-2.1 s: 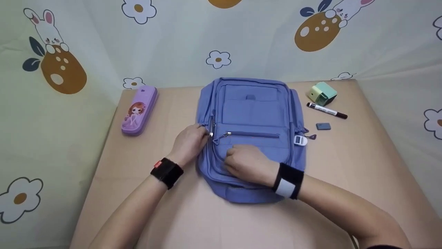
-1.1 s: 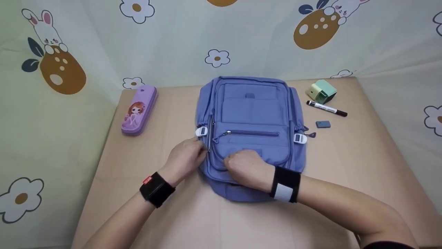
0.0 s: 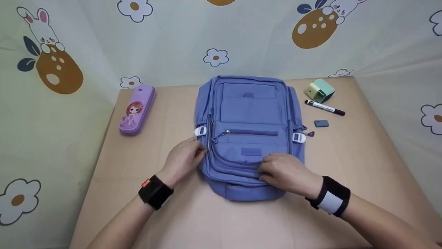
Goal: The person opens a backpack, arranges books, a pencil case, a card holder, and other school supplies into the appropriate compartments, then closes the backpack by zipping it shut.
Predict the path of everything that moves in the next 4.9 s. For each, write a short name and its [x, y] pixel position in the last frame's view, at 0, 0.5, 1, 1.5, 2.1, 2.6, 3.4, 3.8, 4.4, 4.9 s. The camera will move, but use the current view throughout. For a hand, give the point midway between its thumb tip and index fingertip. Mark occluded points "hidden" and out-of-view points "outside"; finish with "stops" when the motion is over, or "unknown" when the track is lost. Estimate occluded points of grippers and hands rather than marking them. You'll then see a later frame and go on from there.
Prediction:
left hand: [202, 153] [201, 156] [204, 167] [204, 165] [204, 167] [216, 176] [224, 175] [224, 176] [253, 178] [255, 176]
right hand: [257, 177] [259, 173] [259, 172] [268, 172] [272, 174] [273, 169] [287, 169] [282, 170] stops

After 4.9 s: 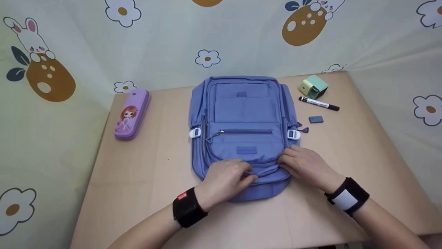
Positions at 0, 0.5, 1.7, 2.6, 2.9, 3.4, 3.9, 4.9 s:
left hand: [249, 175] [215, 165] [217, 168] [217, 169] [219, 172] [250, 174] stops
right hand: [277, 167] [278, 167] [242, 172] [274, 173] [276, 174] [277, 172] [278, 171] [288, 160]

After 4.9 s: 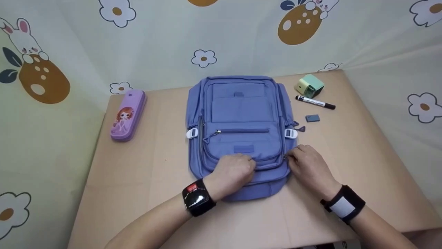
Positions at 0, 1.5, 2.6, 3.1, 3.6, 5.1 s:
left hand: [247, 172] [264, 167] [263, 169] [262, 170] [262, 169] [210, 149]
right hand: [286, 159] [285, 140] [288, 122] [284, 117] [289, 134] [284, 139]

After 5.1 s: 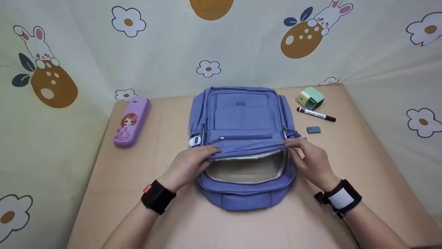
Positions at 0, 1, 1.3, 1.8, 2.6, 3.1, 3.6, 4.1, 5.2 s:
purple cartoon pencil case: [132, 122] [132, 122] [132, 122] [132, 122] [133, 119] [141, 111] [174, 111] [234, 164] [227, 139]
left hand: [213, 157] [213, 120] [210, 125] [132, 126] [127, 134] [131, 127] [156, 132] [209, 171] [224, 149]
right hand: [286, 149] [280, 125] [278, 122] [276, 119] [275, 121] [276, 120] [275, 118] stops

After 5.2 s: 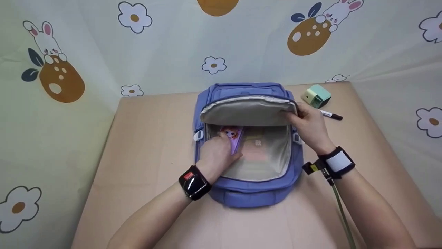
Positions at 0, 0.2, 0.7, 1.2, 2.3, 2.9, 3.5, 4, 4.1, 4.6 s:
mint green pencil sharpener: [317, 96] [317, 96] [317, 96] [317, 96] [317, 96] [317, 96] [314, 93] [331, 81] [334, 80] [328, 87]
left hand: [228, 146] [231, 146] [215, 147] [215, 116] [214, 124] [215, 124] [215, 124] [215, 123] [215, 123] [210, 120]
right hand: [282, 114] [282, 114] [282, 117] [283, 120] [316, 108] [323, 98] [317, 102] [335, 87] [339, 86] [337, 101]

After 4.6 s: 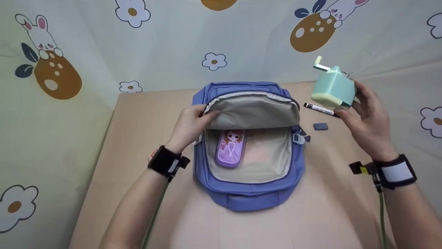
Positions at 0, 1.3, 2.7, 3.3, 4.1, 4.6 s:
mint green pencil sharpener: [334, 89] [266, 140] hidden hidden hidden hidden
left hand: [210, 119] [211, 120] [209, 152] [215, 175] [241, 177] [275, 172]
right hand: [341, 101] [269, 142] [293, 154] [283, 174] [279, 177] [289, 164]

